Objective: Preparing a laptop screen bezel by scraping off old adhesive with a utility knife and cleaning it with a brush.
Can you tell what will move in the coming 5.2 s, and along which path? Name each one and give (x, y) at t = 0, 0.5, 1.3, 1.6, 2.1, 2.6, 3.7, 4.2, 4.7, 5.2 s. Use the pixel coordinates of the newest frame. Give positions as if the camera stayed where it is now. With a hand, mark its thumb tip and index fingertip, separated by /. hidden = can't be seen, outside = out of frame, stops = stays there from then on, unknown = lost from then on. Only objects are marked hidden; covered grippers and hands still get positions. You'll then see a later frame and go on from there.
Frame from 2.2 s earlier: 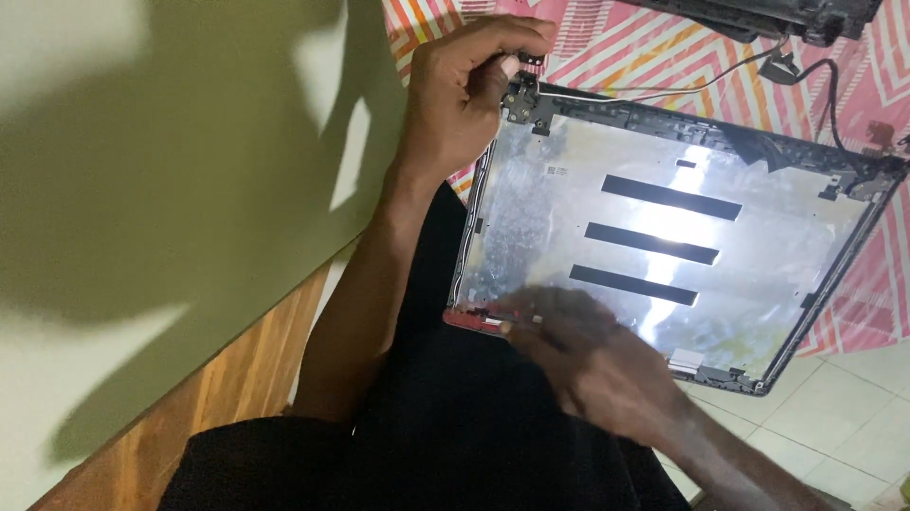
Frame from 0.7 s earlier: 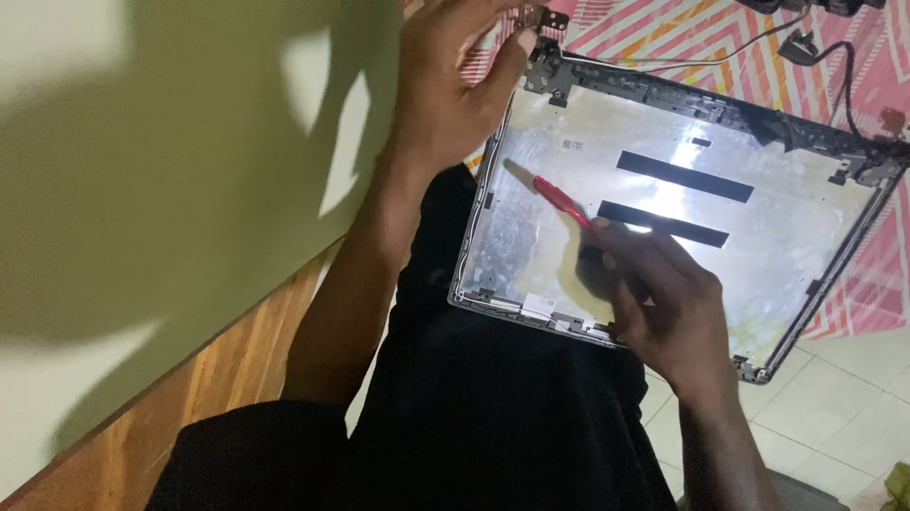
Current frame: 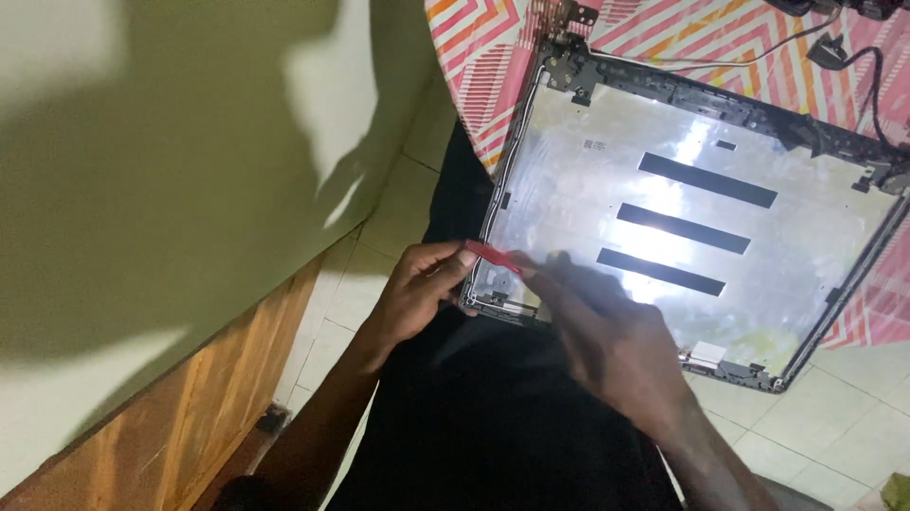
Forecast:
laptop screen lid with silver foil lining: (685, 224) (687, 218) (682, 220) (684, 221) (686, 217) (689, 223) (679, 220) (668, 216) (648, 212) (629, 208)
red toothbrush: (520, 270) (519, 313) (514, 325) (538, 339) (536, 332) (533, 343) (603, 375) (637, 385) (690, 398) (758, 421)
left hand: (472, 255)/(493, 254) (465, 289)/(470, 257) (460, 288)/(465, 263) (461, 287)/(464, 262) (458, 283)/(472, 274) (475, 275)/(465, 304) (529, 299)/(507, 256) stops
right hand: (548, 300)/(520, 281) (547, 355)/(525, 314) (561, 361)/(527, 331) (583, 393)/(551, 350) (573, 383)/(549, 343) (560, 381)/(544, 352) (619, 406)/(617, 383) (646, 417)/(648, 394) (694, 436)/(698, 411) (754, 442)/(756, 436)

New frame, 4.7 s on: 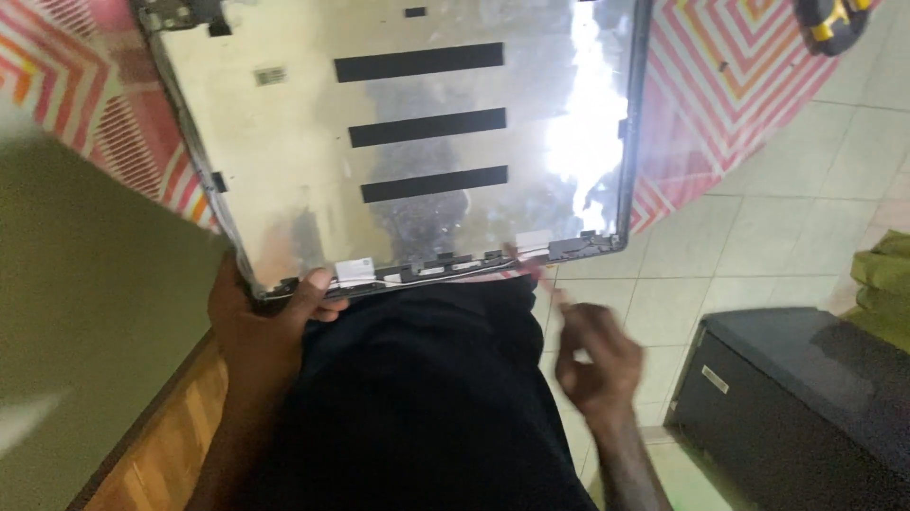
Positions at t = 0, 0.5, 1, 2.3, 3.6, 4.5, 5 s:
laptop screen lid with silver foil lining: (419, 128) (404, 133) (377, 129) (414, 73) stops
red toothbrush: (555, 291) (632, 281) (630, 268) (632, 203) (654, 50) (656, 40) (737, 150)
left hand: (325, 272)/(283, 239) (324, 270)/(289, 242) (291, 252)/(270, 228) (551, 180)/(567, 107) (549, 181)/(569, 96) (554, 179)/(573, 97) (557, 180)/(575, 92)
right hand: (576, 324)/(559, 301) (637, 302)/(633, 296) (632, 288)/(635, 269) (636, 249)/(637, 203) (648, 109)/(655, 52) (623, 115)/(668, 34) (727, 180)/(752, 137)

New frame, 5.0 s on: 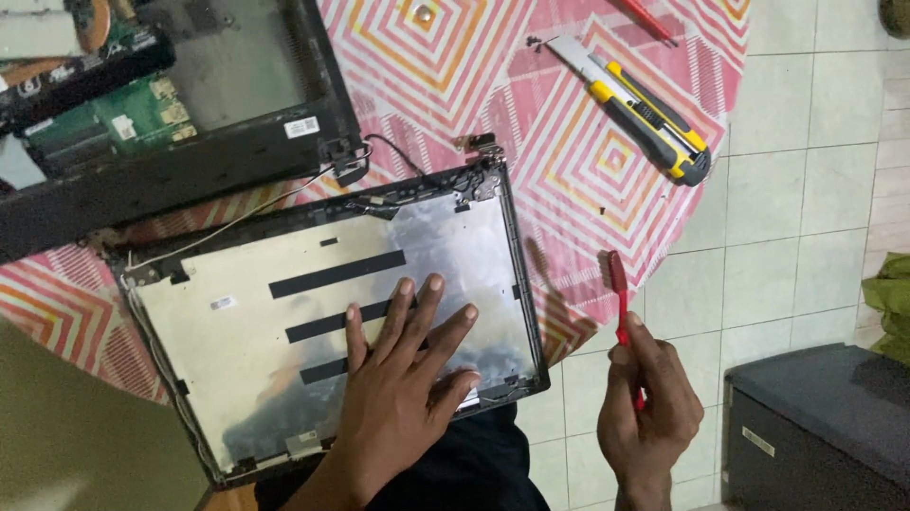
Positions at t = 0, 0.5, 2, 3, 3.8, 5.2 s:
red toothbrush: (624, 326) (565, 309) (488, 230) (428, 195) (463, 190) (488, 210)
right hand: (625, 350)/(631, 317) (572, 334)/(571, 302) (487, 274)/(487, 251) (448, 229)/(433, 196) (503, 204)/(469, 192) (486, 218)/(486, 234)

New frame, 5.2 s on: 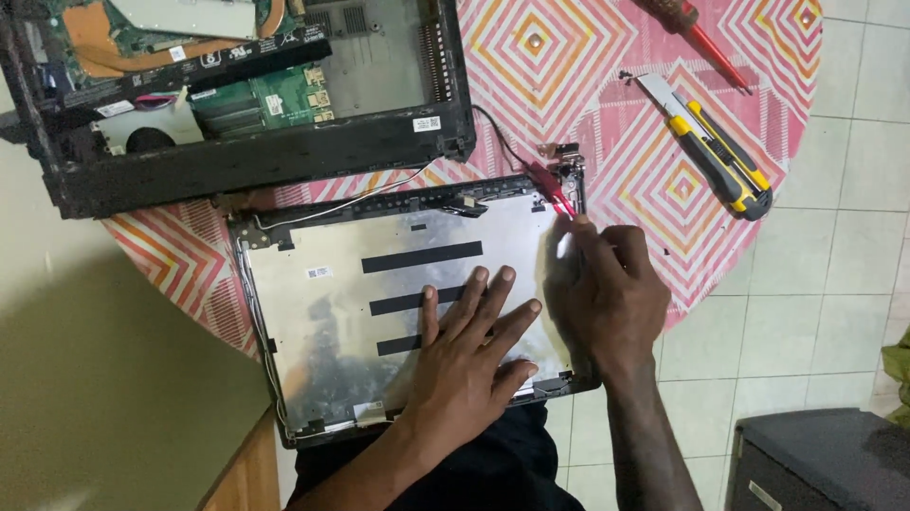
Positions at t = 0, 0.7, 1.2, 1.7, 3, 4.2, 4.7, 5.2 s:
red toothbrush: (572, 214) (551, 224) (592, 225) (552, 260) (586, 338) (638, 404) (638, 433) (613, 414)
left hand: (534, 364)/(540, 305) (534, 363)/(538, 301) (534, 363)/(538, 302) (534, 363)/(540, 303) (534, 393)/(543, 335) (528, 381)/(530, 322) stops
right hand: (569, 221)/(567, 235) (557, 253)/(559, 242) (599, 248)/(595, 242) (551, 280)/(557, 264) (622, 363)/(594, 339) (651, 414)/(648, 402) (658, 450)/(644, 436) (634, 427)/(620, 416)

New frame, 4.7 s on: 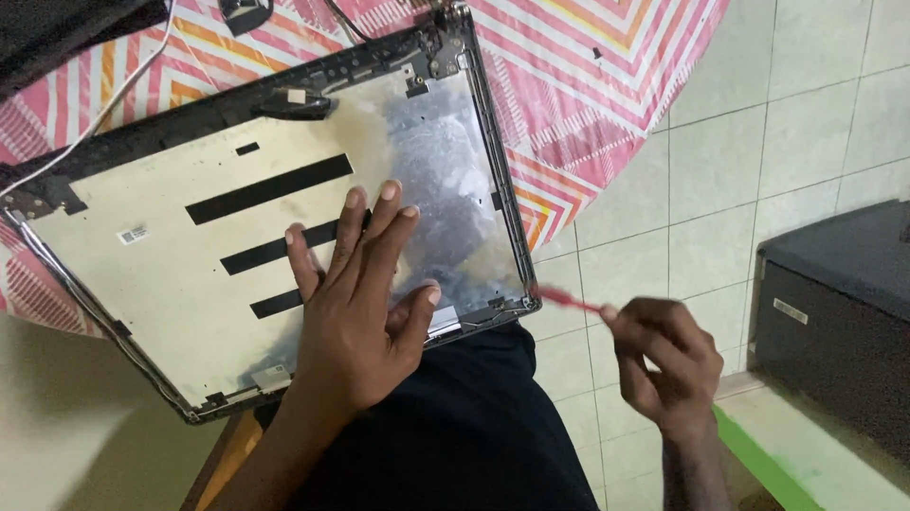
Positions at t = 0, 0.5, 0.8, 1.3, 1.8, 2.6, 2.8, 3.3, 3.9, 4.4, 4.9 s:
red toothbrush: (600, 311) (564, 298) (543, 185) (574, 291) (543, 202) (549, 243) (574, 232) (489, 116) (437, 127) (563, 143) (512, 278)
left hand: (434, 288)/(415, 218) (430, 287)/(416, 215) (429, 287)/(418, 218) (431, 288)/(414, 217) (432, 288)/(415, 215) (428, 289)/(417, 213) (430, 290)/(417, 215) (430, 292)/(414, 215) (428, 293)/(413, 215) (429, 296)/(412, 250) (324, 268)/(279, 199)
right hand: (628, 323)/(605, 314) (594, 306)/(571, 299) (584, 202)/(556, 190) (586, 305)/(579, 295) (582, 237)/(555, 206) (574, 264)/(558, 246) (598, 248)/(581, 242) (513, 141)/(510, 137) (450, 157)/(456, 155) (592, 161)/(581, 143) (552, 308)/(552, 327)

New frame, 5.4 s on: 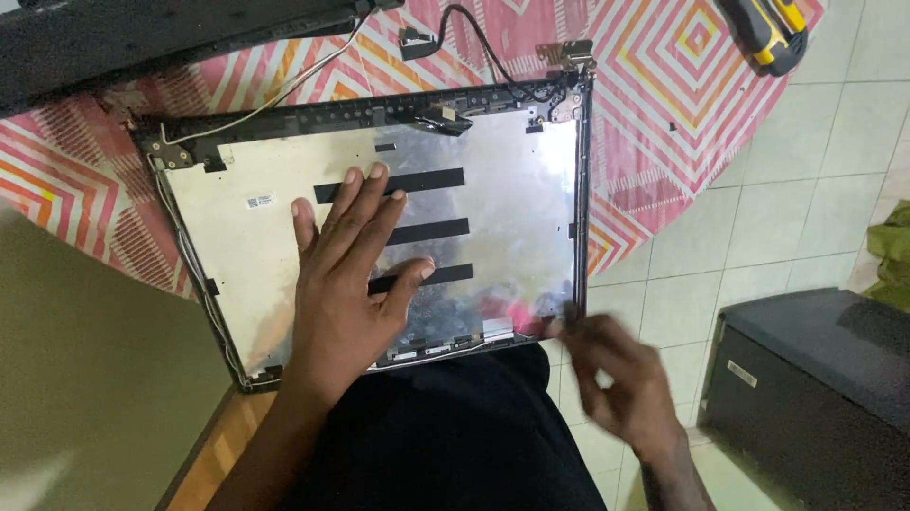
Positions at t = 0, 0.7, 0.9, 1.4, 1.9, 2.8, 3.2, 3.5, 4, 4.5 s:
red toothbrush: (549, 328) (640, 58) (632, 65) stops
yellow and black utility knife: (762, 23) (762, 23) (762, 23) outside (413, 253) (387, 240) stops
left hand: (429, 259)/(405, 198) (430, 264)/(405, 196) (427, 264)/(403, 193) (429, 266)/(384, 179) (368, 252)/(307, 174) (416, 244)/(305, 163) stops
right hand: (581, 352)/(548, 328) (640, 88)/(650, 58) (751, 51)/(752, 3) (747, 17)/outside (428, 299)/(444, 229) (411, 290)/(427, 219) stops

